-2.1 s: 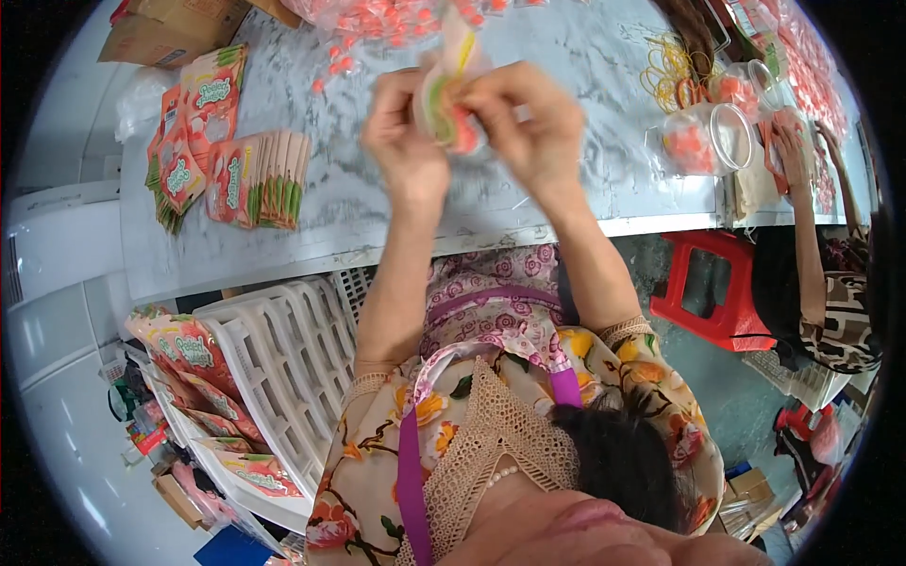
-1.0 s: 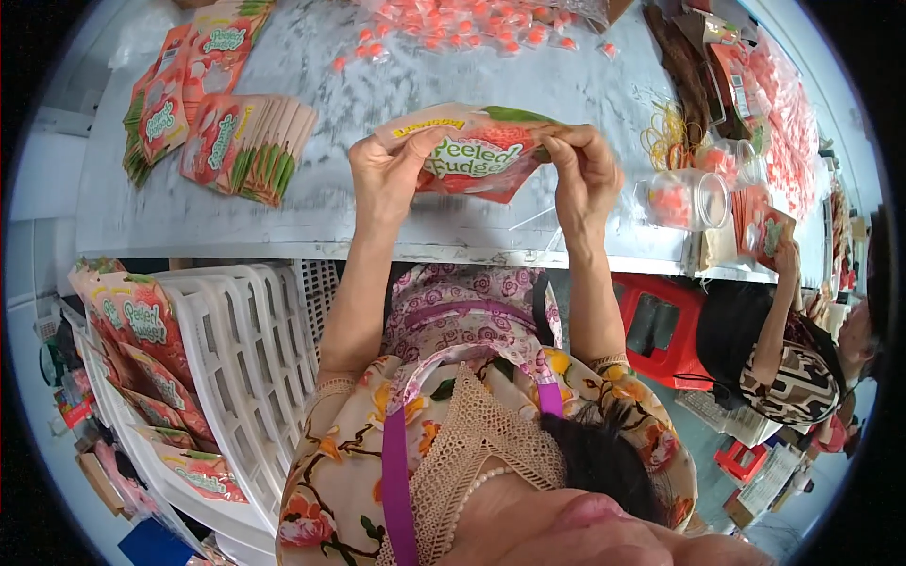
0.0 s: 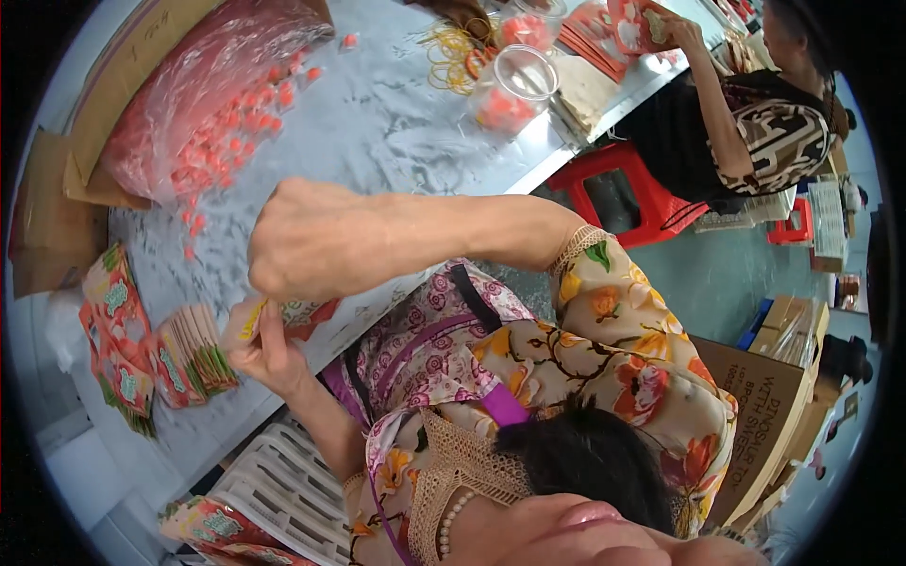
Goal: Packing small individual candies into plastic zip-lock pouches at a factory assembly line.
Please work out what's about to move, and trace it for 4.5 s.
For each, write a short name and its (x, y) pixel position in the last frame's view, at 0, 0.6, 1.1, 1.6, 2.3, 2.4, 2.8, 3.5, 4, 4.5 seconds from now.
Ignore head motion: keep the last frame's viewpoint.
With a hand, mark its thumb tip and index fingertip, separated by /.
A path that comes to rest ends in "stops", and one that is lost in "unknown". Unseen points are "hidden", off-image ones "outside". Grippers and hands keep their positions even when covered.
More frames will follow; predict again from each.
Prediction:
red Peeled Fudge pouch: (286, 314) (315, 311) (315, 294) (253, 545) outside outside outside stops
bunch of wrapped red candies: hidden hidden hidden hidden hidden hidden (276, 148) (351, 180) (354, 199) (367, 188)
left hand: (270, 305)/(263, 290) (274, 314)/(272, 300) (258, 317)/(258, 303) (258, 463)/(248, 457) outside outside (284, 299)/(267, 285) (312, 242)/(291, 217) (319, 247)/(298, 226) (376, 223)/(348, 185)
right hand: (296, 284)/(301, 262) (321, 285)/(325, 260) (330, 263)/(330, 236) (308, 256)/(290, 244) (293, 173)/(283, 165) (280, 101)/(273, 89) (291, 120)/(273, 117) (341, 158)/(325, 147) (359, 191)/(342, 181) (361, 143)/(349, 147)

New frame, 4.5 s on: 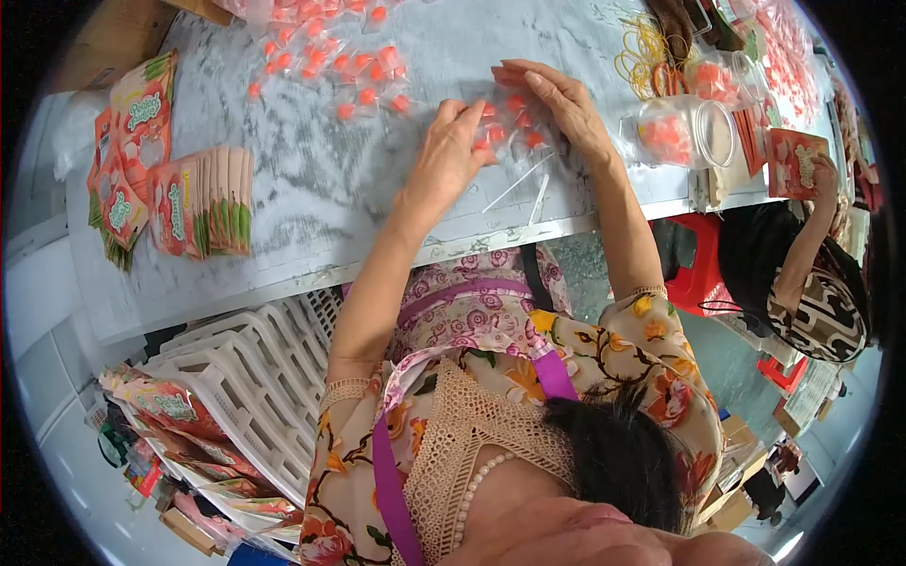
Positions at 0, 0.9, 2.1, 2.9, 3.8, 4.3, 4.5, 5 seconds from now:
bunch of wrapped red candies: (374, 82) (388, 82) (403, 130) (399, 127) (476, 111) stops
left hand: (489, 159)/(481, 105) (373, 123)/(359, 83) (379, 163)/(380, 102) (397, 120)/(385, 91) (410, 65)/(393, 31) (345, 86)/(347, 66) (318, 69)/(323, 49) (307, 84)/(311, 64)
right hand: (529, 77)/(505, 69) (427, 64)/(387, 51) (584, 95)/(574, 81) (587, 98)/(578, 83) stops

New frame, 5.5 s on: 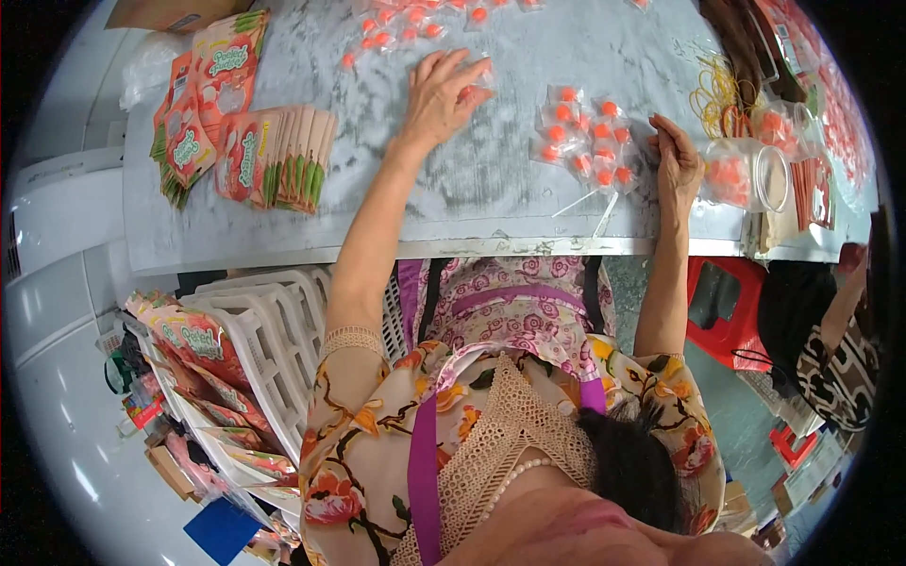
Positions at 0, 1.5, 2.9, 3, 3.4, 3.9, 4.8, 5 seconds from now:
red Peeled Fudge pouch: (243, 156) (332, 110) (425, 93) (433, 92) (422, 93) (432, 87) (428, 81) (440, 89)
bunch of wrapped red candies: (595, 140) (595, 140) (595, 140) (595, 140) (595, 140) (595, 140) (569, 133) (571, 127)
bunch of wrapped red candies: (559, 123) (559, 123) (552, 110) (547, 101) (530, 65) (507, 95) hidden hidden
left hand: (482, 91)/(482, 61) (345, 162)/(333, 164) (390, 113)/(406, 88) (406, 108)/(419, 83) (468, 104)/(479, 80) (481, 98)/(481, 79) (418, 79)/(423, 56) (427, 86)/(430, 65)
right hand: (663, 131)/(655, 116) (394, 161)/(353, 149) (506, 133)/(512, 125) (522, 111)/(528, 112) (559, 44)/(549, 57) (530, 87)/(529, 82) (545, 180)/(553, 101) (528, 154)/(531, 90)

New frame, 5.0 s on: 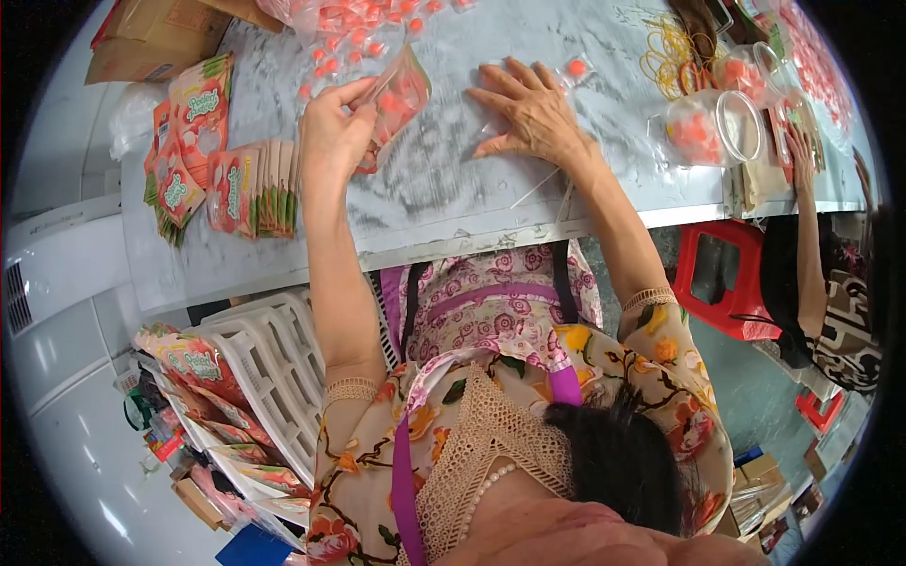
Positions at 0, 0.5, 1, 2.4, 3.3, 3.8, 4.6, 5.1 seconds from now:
red Peeled Fudge pouch: (392, 102) (422, 96) (440, 101) (396, 82) (399, 74) (438, 111) (405, 171) (374, 174)
bunch of wrapped red candies: (522, 115) (525, 100) (466, 77) hidden hidden hidden hidden hidden
left hand: (369, 102)/(372, 82) (399, 98)/(403, 80) (426, 88)/(446, 80) (355, 49)/(373, 28) (371, 64)/(360, 30) (403, 91)/(406, 83) (382, 143)/(379, 130) (357, 156)/(350, 142)
right hand: (483, 150)/(474, 87) (512, 96)/(513, 88) (464, 33)/(461, 37) (569, 83)/(568, 62) (435, 120)/(441, 63) (475, 77)/(472, 71) (423, 136)/(425, 108) (388, 147)/(389, 120)

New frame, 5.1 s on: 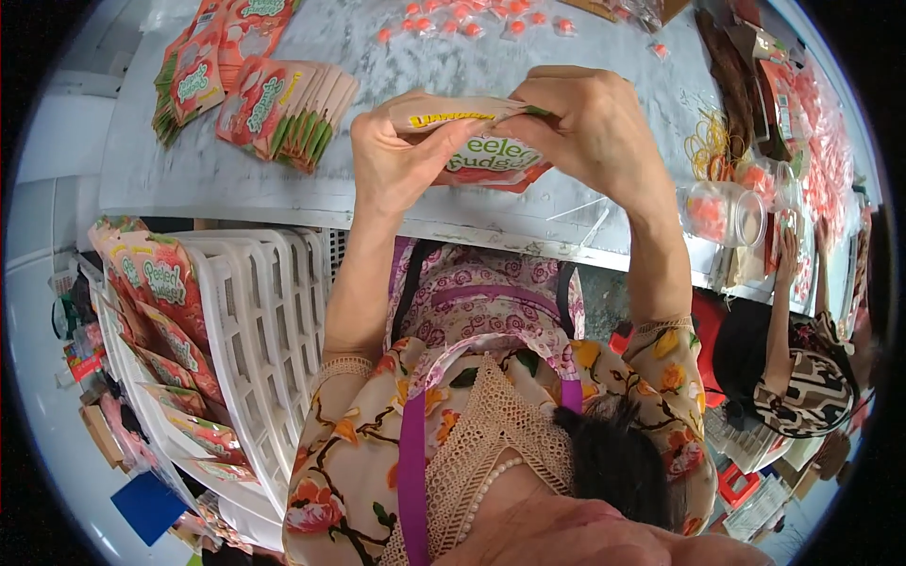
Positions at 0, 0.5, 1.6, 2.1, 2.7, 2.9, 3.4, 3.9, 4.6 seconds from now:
red Peeled Fudge pouch: (481, 146) (419, 191) (135, 426) hidden hidden hidden hidden hidden hidden
bunch of wrapped red candies: hidden hidden hidden hidden (545, 87) (569, 130) (568, 156) (565, 165) (580, 177)
left hand: (469, 121)/(470, 105) (401, 165)/(391, 143) (76, 422)/(64, 402) (37, 343)/(32, 333) (505, 95)/(520, 59) (475, 69)/(488, 41) (519, 157)/(518, 123) (520, 148)/(527, 121) (554, 168)/(559, 140)
right hand: (510, 128)/(523, 106) (460, 136)/(473, 118) (247, 273)/(207, 221) (525, 16)/outside (552, 53)/(539, 53) (623, 80)/(602, 71) (594, 128)/(582, 112) (606, 153)/(592, 136) (614, 150)/(597, 133)

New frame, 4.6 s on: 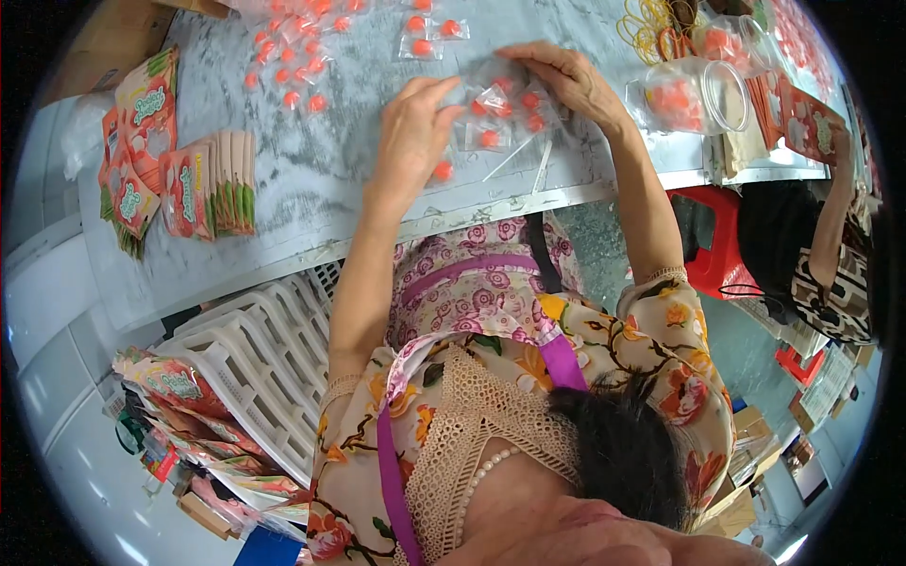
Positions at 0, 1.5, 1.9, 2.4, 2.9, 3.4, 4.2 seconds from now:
bunch of wrapped red candies: (504, 110) (539, 117) stops
bunch of wrapped red candies: (426, 28) (426, 28) (425, 30) (427, 65) (418, 96) (438, 112) (438, 112)
bunch of wrapped red candies: hidden hidden hidden (294, 78) (294, 78) (298, 77) (402, 114)
left hand: (465, 117)/(457, 86) (505, 118)/(538, 96) (395, 52)/(390, 16) (404, 105)/(396, 45) (411, 156)/(385, 96) (285, 95)/(288, 59) (407, 140)/(385, 92)
right hand: (527, 65)/(499, 56) (608, 73)/(594, 60) (504, 22)/(487, 3) (472, 45)/(429, 38) (461, 62)/(421, 54) (403, 48)/(369, 47) (431, 71)/(398, 74)

